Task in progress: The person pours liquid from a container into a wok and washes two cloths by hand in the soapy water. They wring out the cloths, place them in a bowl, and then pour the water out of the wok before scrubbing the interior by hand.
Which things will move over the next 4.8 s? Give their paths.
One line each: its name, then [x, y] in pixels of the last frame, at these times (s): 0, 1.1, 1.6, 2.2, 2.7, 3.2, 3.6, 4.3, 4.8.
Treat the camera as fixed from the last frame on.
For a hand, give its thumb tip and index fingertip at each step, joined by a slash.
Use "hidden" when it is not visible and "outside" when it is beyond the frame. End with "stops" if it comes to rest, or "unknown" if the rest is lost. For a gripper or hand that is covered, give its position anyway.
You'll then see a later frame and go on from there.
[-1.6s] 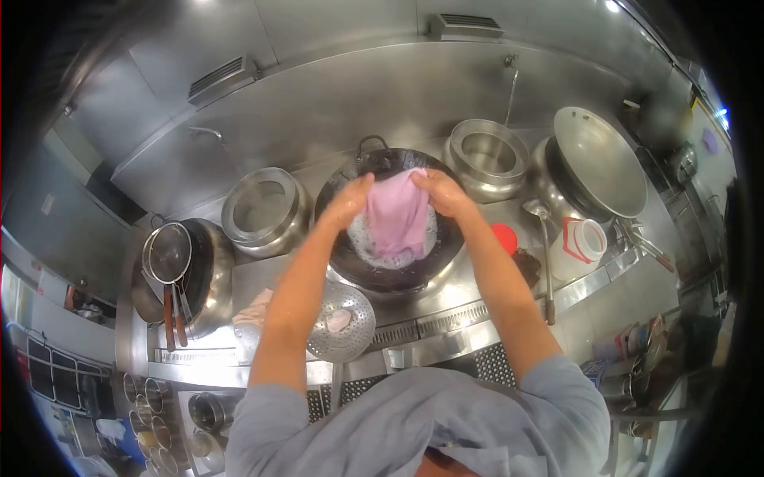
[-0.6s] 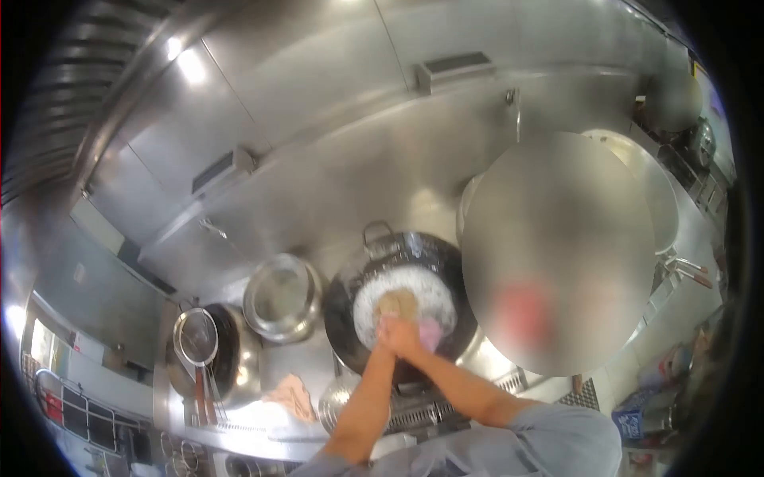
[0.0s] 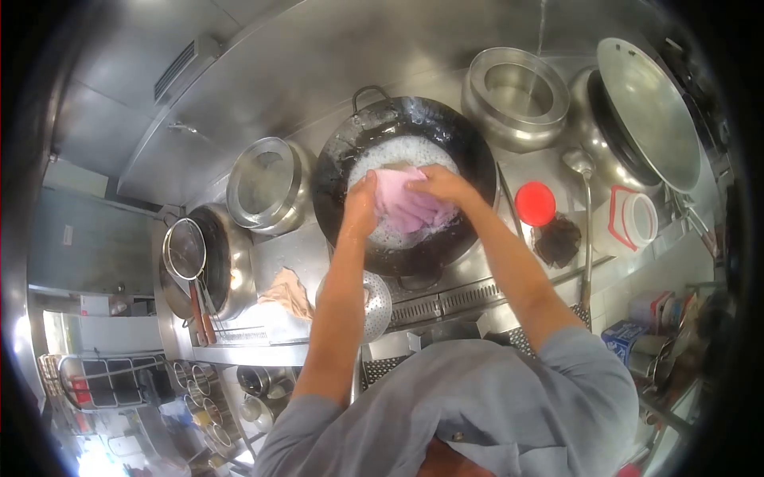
pink cloth: [408, 199] [414, 226] [422, 207] [426, 210] [431, 212] [416, 215] [413, 194] [429, 209] [427, 206]
left hand: [375, 177]/[387, 176] [414, 188]/[424, 190] [398, 180]/[406, 178] [406, 170]/[405, 173] [413, 175]/[410, 169] [403, 184]/[419, 181] [381, 134]/[395, 140] [413, 192]/[411, 182] [416, 192]/[417, 186]
right hand: [404, 180]/[405, 187] [398, 176]/[402, 174] [376, 212]/[386, 214] [413, 174]/[411, 167] [424, 176]/[421, 172] [403, 184]/[405, 184] [400, 151]/[398, 158] [395, 188]/[397, 189] [378, 182]/[382, 182]

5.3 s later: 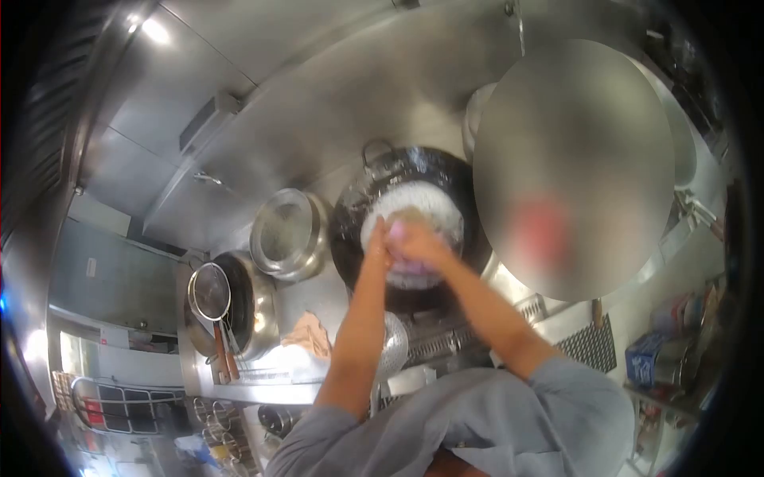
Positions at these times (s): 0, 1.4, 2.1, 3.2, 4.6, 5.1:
pink cloth: [401, 244] [426, 266] [393, 256] [399, 288] [374, 269] [392, 280]
left hand: [381, 221]/[398, 222] [384, 217]/[404, 216] [371, 209]/[384, 211] [409, 225]/[412, 220] [379, 228]/[387, 222] [413, 240]/[416, 233]
right hand: [388, 243]/[390, 241] [395, 237]/[394, 238] [414, 219]/[414, 224] [391, 234]/[399, 233] [402, 219]/[394, 221] [411, 250]/[405, 252]

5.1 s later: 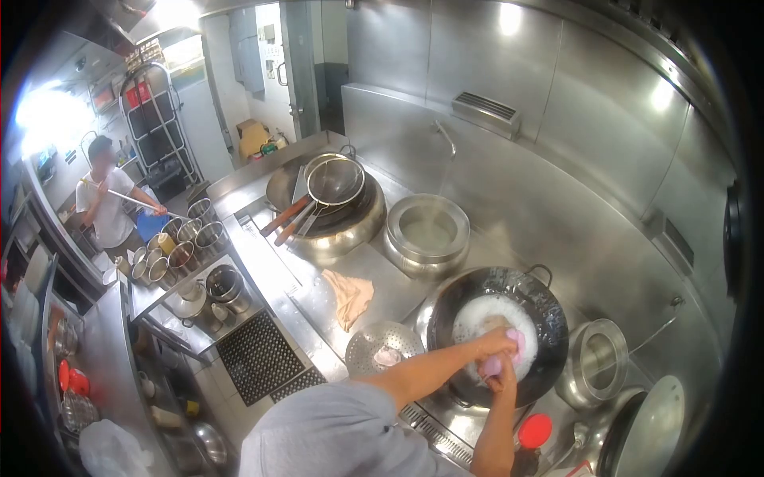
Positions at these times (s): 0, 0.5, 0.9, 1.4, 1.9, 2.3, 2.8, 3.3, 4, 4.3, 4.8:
pink cloth: [499, 355] [489, 359] [478, 322] [401, 352] [391, 348] stops
tan cloth: [494, 326] [494, 326] [494, 326] [485, 338] [515, 322] [500, 344] [507, 324] [524, 303] [527, 313] [569, 257] [495, 323]
left hand: [513, 348]/[516, 346] [508, 349]/[503, 348] [484, 314]/[479, 304] [400, 355]/[402, 336] [512, 352]/[512, 327] [516, 337]/[516, 329] [563, 266]/[556, 265] [580, 227]/[575, 223] [536, 246]/[530, 243] [590, 125]/[577, 121] [500, 294]/[505, 285]
right hand: [500, 350]/[491, 346] [476, 356]/[479, 349] [463, 345]/[477, 333] [488, 354]/[501, 339] [536, 315]/[533, 314] [532, 321]/[529, 321] [529, 320]/[532, 313] [561, 280]/[555, 274] [599, 291]/[600, 288] [696, 175]/[694, 179] [532, 332]/[538, 332]

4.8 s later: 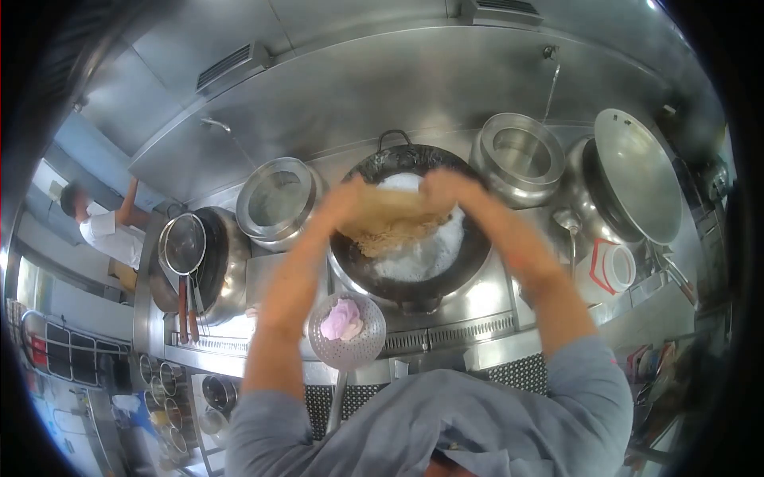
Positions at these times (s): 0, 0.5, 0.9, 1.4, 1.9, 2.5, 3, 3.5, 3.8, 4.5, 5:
tan cloth: [392, 218] [405, 231] [394, 171] [378, 198] [382, 176] [416, 219] [393, 219] [394, 221] [392, 197] hidden hidden
left hand: [363, 198]/[361, 186] [393, 222]/[393, 212] [376, 84]/[385, 96] [320, 196]/[319, 184] [410, 192]/[401, 184] [403, 198]/[409, 191] [398, 224]/[412, 214] [390, 195]/[396, 197] [414, 199]/[405, 206] [361, 238]/[357, 238] [288, 323]/[284, 317]
right hand: [421, 201]/[428, 194] [408, 220]/[408, 218] [372, 149]/[370, 132] [409, 176]/[399, 167] [383, 170]/[370, 161] [436, 206]/[416, 207] [407, 186]/[411, 189] [389, 219]/[391, 212] [384, 234]/[385, 232] [344, 284]/[340, 282] [347, 347]/[344, 334]

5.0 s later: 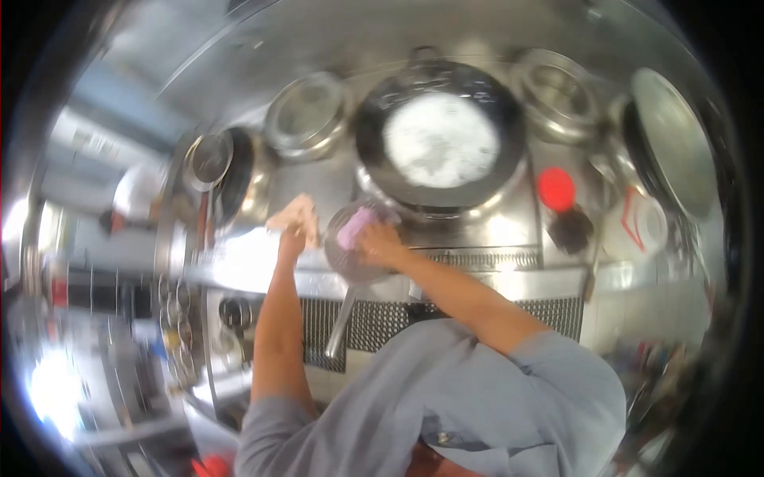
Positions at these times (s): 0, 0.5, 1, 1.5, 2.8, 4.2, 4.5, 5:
peach cloth: [296, 218] [294, 217] [346, 107] [454, 139] [439, 135] hidden [449, 153] [454, 136]
left hand: [304, 228]/[301, 223] [296, 224]/[295, 223] [302, 99]/[309, 90] [431, 161]/[432, 148] [432, 137]/[431, 134] [427, 120]/[442, 130] [420, 130]/[432, 136] [438, 119]/[448, 128]
right hand: [362, 254]/[360, 240] [500, 292]/[502, 286] [541, 214]/[538, 208] [464, 145]/[463, 140] [432, 122]/[435, 128] [426, 127]/[428, 131] [427, 130]/[431, 138] [436, 112]/[443, 120]

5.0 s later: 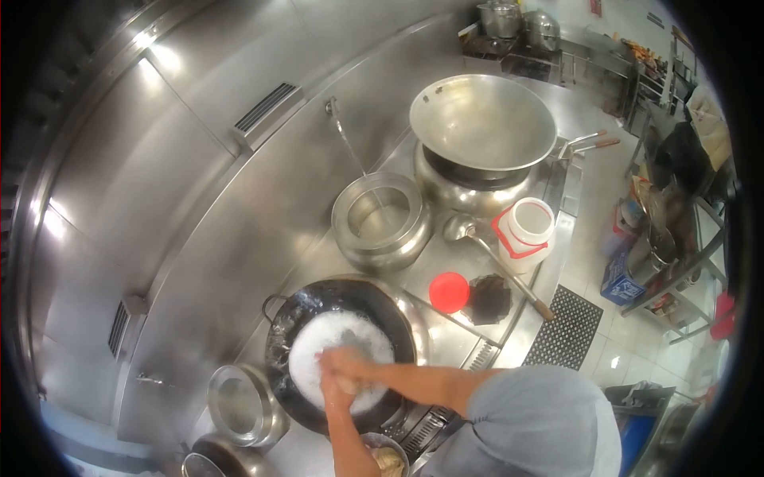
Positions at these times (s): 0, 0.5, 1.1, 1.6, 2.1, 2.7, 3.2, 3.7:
peach cloth: [346, 380] [329, 379] [351, 379] [357, 376] [354, 375] [343, 369] [350, 371] [358, 370]
left hand: [326, 360]/[338, 354] [332, 361]/[339, 354] [329, 370]/[332, 363] [343, 364]/[341, 358] [346, 361]/[337, 359] [318, 360]/[326, 364] [332, 369]/[331, 364] [338, 356]/[338, 354]
right hand: [320, 356]/[329, 351] [318, 384]/[326, 382] [327, 365]/[334, 365] [319, 354]/[326, 353] [317, 366]/[324, 367] [318, 371]/[318, 369] [330, 350]/[338, 350] [313, 366]/[325, 363]

